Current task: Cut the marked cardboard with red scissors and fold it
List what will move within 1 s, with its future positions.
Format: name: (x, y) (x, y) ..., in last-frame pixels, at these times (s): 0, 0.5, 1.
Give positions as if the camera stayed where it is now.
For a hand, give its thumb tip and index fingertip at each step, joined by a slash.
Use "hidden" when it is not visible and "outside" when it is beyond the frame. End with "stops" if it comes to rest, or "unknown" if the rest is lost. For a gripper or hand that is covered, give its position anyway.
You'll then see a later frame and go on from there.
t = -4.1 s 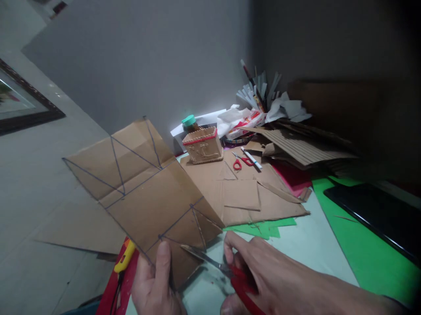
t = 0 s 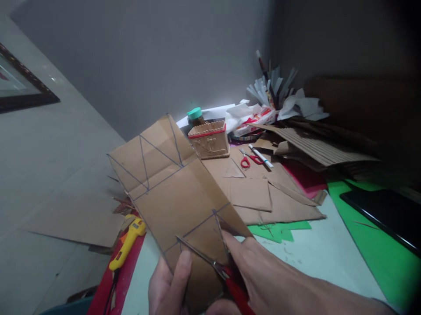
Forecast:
left hand: (184, 240)/(180, 226) (185, 245)/(177, 235) (180, 248)/(178, 227)
right hand: outside/(214, 255) (217, 299)/(210, 260) (202, 314)/(211, 254)

